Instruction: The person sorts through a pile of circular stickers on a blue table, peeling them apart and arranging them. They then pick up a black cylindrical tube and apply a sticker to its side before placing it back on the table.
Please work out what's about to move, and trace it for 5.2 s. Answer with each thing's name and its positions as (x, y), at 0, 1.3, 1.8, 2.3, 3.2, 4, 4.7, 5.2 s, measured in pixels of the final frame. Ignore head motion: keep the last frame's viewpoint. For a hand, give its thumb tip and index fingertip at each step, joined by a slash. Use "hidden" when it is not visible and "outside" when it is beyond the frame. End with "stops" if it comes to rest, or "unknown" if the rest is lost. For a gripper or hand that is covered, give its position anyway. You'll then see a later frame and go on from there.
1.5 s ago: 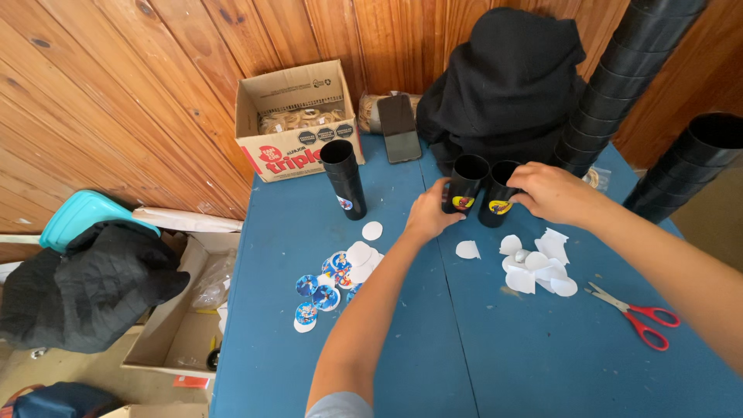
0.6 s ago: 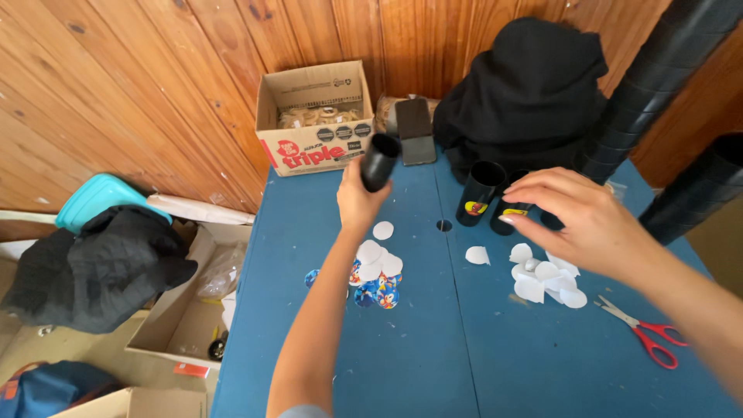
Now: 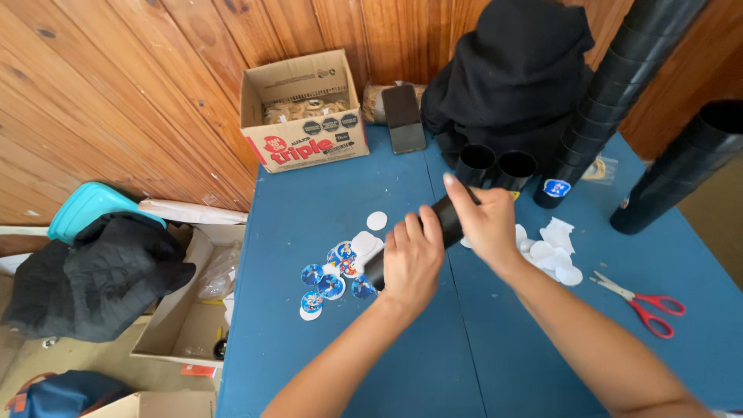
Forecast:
black cup with white and purple sticker: (392, 260) (408, 305) (413, 186) (409, 179) stops
black cup with yellow Spider-Man sticker: (447, 221) (601, 218) hidden hidden (494, 366) (339, 196) (343, 189) (324, 188)
black cup with grey sticker: (467, 200) (707, 183) hidden hidden (534, 336) (475, 186) (433, 165) (362, 135)
left hand: (421, 229)/(423, 209) (422, 300)/(430, 281) (421, 189)/(402, 162) (417, 175)/(370, 131) (486, 400)/(491, 349) (360, 218)/(341, 198) (361, 199)/(340, 176) (340, 200)/(314, 181)
right hand: (447, 181)/(463, 225) (657, 241)/(653, 248) unknown

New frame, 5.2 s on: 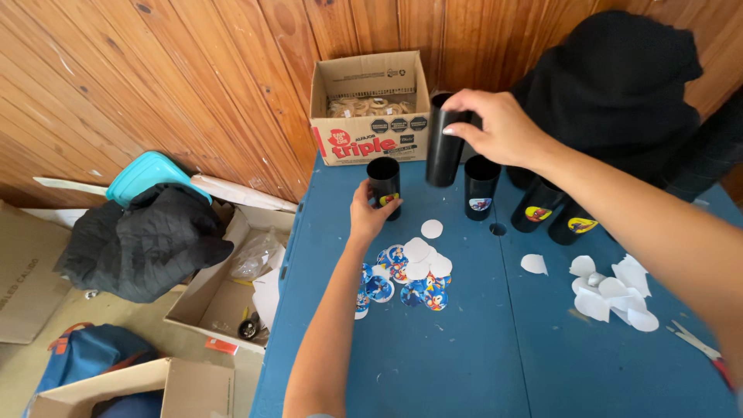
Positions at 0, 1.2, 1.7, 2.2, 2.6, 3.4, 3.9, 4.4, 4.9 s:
black cup with yellow Spider-Man sticker: (385, 188) (403, 185) stops
black cup with grey sticker: (445, 140) (434, 177) (438, 184) stops
blue Sonic sticker with white ring: hidden hidden hidden hidden hidden hidden (448, 259) (466, 250) (463, 260)
left hand: (401, 203)/(376, 179) (416, 200)/(394, 178) (408, 213)/(371, 176) (372, 260)/(372, 238) (343, 300)/(346, 282) (431, 277)/(423, 241) (412, 267)/(413, 240) (389, 250)/(393, 232) (440, 271)/(431, 249)
right hand: (444, 131)/(441, 109) (438, 178)/(439, 174) (451, 179)/(448, 174) (454, 194)/(447, 184) (449, 270)/(441, 264) (452, 284)/(450, 263) (450, 268)/(449, 254) (477, 248)/(472, 247) (473, 252)/(468, 254)

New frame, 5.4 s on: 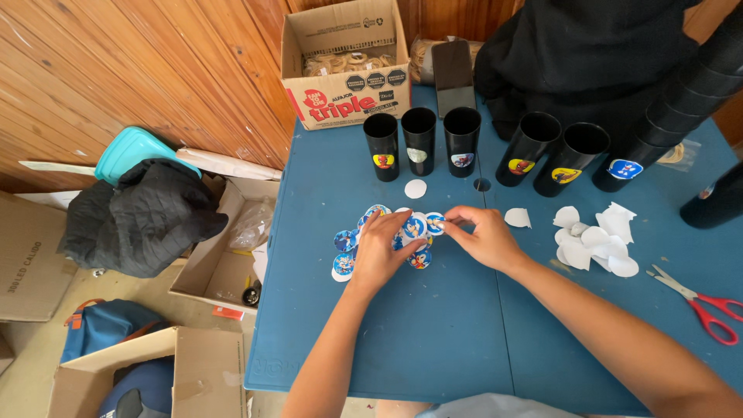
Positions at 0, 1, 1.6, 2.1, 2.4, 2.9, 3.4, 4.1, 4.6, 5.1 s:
blue Sonic sticker with white ring: (434, 224) (443, 203) (450, 205) (450, 205) (450, 205) (450, 205) (450, 205) (450, 205) hidden hidden
blue Sonic sticker with white ring: (414, 226) (351, 204) (361, 208) (385, 221) (396, 227) (400, 231) (423, 235) (457, 206) stops
multicolored round cartoon sticker: hidden (414, 240) (439, 263) (441, 247) (469, 235) (471, 237) (471, 237) (471, 237) hidden hidden
multicolored round cartoon sticker: hidden hidden hidden hidden (438, 245) (438, 245) (438, 245) (442, 249) (431, 238) (465, 238)
left hand: (422, 242)/(412, 212) (367, 210)/(345, 193) (375, 219)/(355, 198) (400, 233)/(381, 209) (408, 241)/(392, 213) (411, 244)/(400, 214) (427, 251)/(415, 209) (448, 259)/(441, 236) (437, 244)/(434, 238) (458, 258)/(464, 243)
right hand: (442, 224)/(440, 222) (442, 208)/(443, 190) (448, 261)/(444, 247) (457, 253)/(457, 253) (479, 248)/(477, 244) (465, 217)/(460, 209) (433, 224)/(432, 218) (468, 213)/(464, 207) (459, 237)/(457, 233) (470, 233)/(467, 230)

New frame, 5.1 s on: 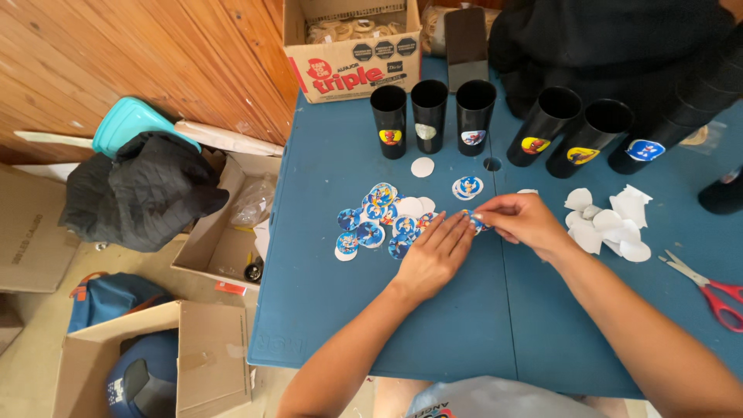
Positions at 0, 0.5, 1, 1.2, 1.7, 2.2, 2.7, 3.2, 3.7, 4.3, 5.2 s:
multicolored round cartoon sticker: hidden (410, 229) (413, 229) (440, 236) (447, 239) (483, 223) hidden hidden hidden hidden hidden
multicolored round cartoon sticker: hidden (432, 226) (432, 226) (432, 226) (432, 226) (432, 226) (448, 239) (456, 236) (486, 222) stops
blue Sonic sticker with white ring: hidden hidden hidden hidden hidden hidden hidden hidden (405, 228) (423, 222) (466, 188)
left hand: (468, 241)/(475, 226) (436, 247)/(414, 202) (433, 242)/(425, 226) (446, 242)/(441, 223) (454, 244)/(451, 220) (439, 236)/(421, 217) (452, 248)/(444, 229) (436, 239)/(428, 217) (410, 239)/(397, 220) (423, 219)/(414, 212) (407, 209)/(399, 191)
right hand: (480, 215)/(477, 212) (492, 213)/(492, 206) (479, 218)/(475, 213) (466, 233)/(463, 224) (464, 239)/(462, 231) (492, 221)/(495, 218) (468, 235)/(465, 228) (467, 232)/(466, 228) (492, 214)/(495, 204) (438, 224)/(434, 214) (463, 187)/(459, 180)

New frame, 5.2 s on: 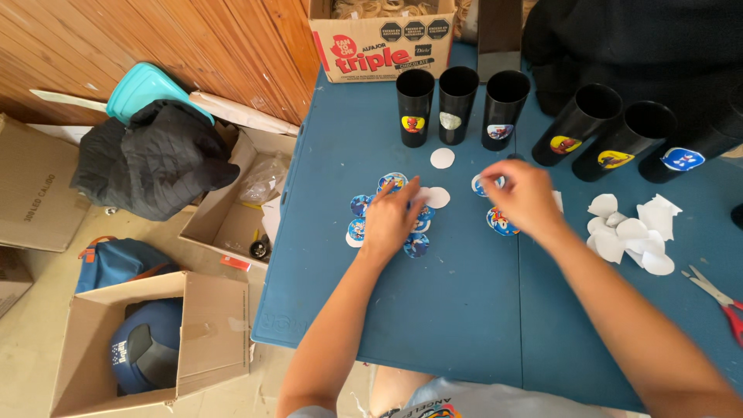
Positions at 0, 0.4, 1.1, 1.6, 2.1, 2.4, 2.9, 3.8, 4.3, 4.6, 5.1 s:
blue Sonic sticker with white ring: (438, 197) (430, 212) (451, 206) (492, 161) (481, 185) hidden hidden (479, 185) stops
red and white cartoon sticker: hidden (407, 208) (407, 208) (403, 204) (402, 204) (415, 190) (441, 187) stops
small blue round sticker: hidden hidden hidden hidden hidden hidden (419, 207) (416, 209) (426, 219) (420, 185) (418, 195)
left hand: (423, 200)/(417, 181) (398, 183)/(402, 178) (421, 225)/(414, 188) (412, 215)/(404, 188) (417, 215)/(403, 192) (429, 203)/(411, 179) (421, 204)/(406, 168) (391, 200)/(396, 178) (401, 198)/(407, 185) (422, 206)/(420, 194) (409, 204)/(412, 201)
right hand: (484, 183)/(481, 175) (437, 224)/(436, 216) (465, 200)/(459, 200) (507, 152)/(504, 151) (487, 172)/(484, 165) (451, 184)/(450, 171) (451, 188)/(449, 178) (421, 219)/(418, 203) (428, 216)/(426, 208) (431, 187)/(432, 184) (429, 190)/(429, 184)

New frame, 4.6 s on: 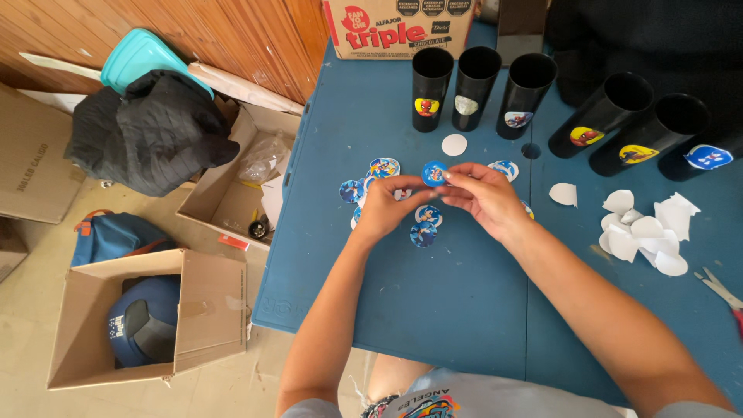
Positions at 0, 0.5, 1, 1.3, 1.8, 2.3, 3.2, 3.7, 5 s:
blue Sonic sticker with white ring: (428, 216) (428, 216) (428, 216) (428, 216) (428, 220) (506, 169) (510, 173) stops
dark blue round sticker: (423, 235) (423, 235) (423, 235) (423, 235) (423, 235) (423, 235) (431, 233) (462, 228) (482, 201)
dark blue round sticker: (351, 190) (351, 190) hidden hidden hidden hidden (357, 191) (353, 188) (442, 209)
left hand: (436, 195)/(433, 183) (421, 192)/(424, 190) (388, 164)/(387, 160) (391, 168)/(390, 163) (392, 169)/(391, 164) (377, 164)/(374, 154) (353, 187)/(329, 186) (357, 193)/(340, 187) (432, 206)/(435, 190)
right hand: (445, 176)/(446, 172) (443, 178)/(443, 173) (437, 165)/(439, 163) (437, 172)/(438, 167) (430, 224)/(435, 208) (505, 167)/(507, 159) (427, 242)/(435, 222) (464, 251)/(454, 244) (496, 219)/(483, 203)

